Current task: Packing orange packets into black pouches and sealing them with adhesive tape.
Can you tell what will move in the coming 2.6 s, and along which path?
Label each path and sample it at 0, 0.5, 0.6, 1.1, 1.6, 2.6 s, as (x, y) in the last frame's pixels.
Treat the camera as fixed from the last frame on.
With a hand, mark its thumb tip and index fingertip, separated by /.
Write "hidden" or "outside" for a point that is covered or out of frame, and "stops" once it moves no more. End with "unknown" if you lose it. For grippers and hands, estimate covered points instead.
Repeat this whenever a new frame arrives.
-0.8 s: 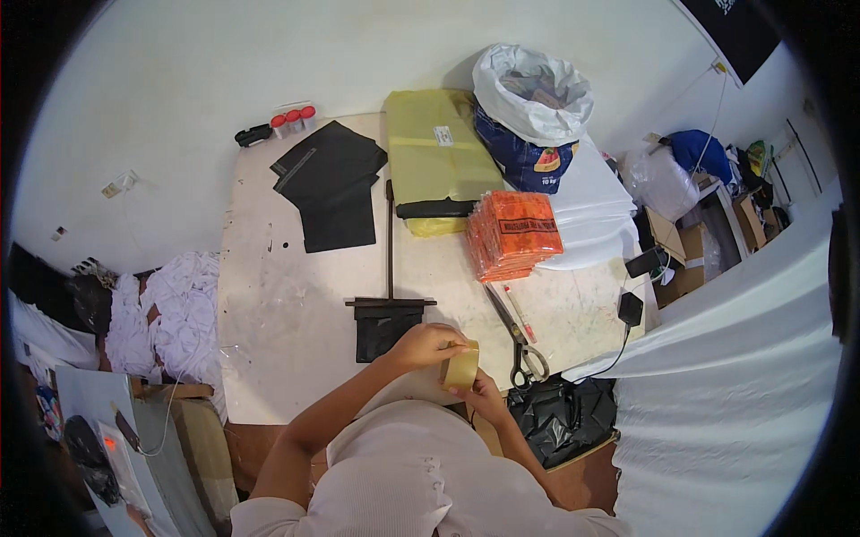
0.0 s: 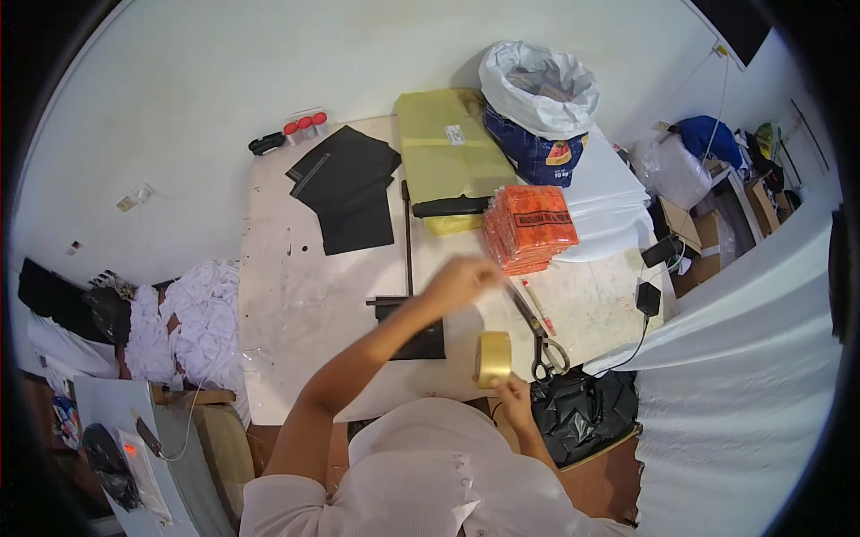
roll of yellowish clear adhesive tape: (493, 358) (493, 357) (492, 356) (489, 349) (492, 342) (490, 336)
large black-handled scissors: (539, 336) (540, 336) (540, 337) (561, 341) (585, 343) (564, 334)
left hand: (495, 277)/(494, 274) (513, 283)/(528, 263) (513, 280)/(528, 261) (523, 278)/(538, 261) (532, 270)/(548, 254) (529, 253)/(544, 243)
right hand: (492, 382)/(486, 376) (538, 376)/(548, 356) (542, 373)/(553, 355) (571, 379)/(583, 352) (609, 382)/(615, 353) (588, 369)/(588, 345)

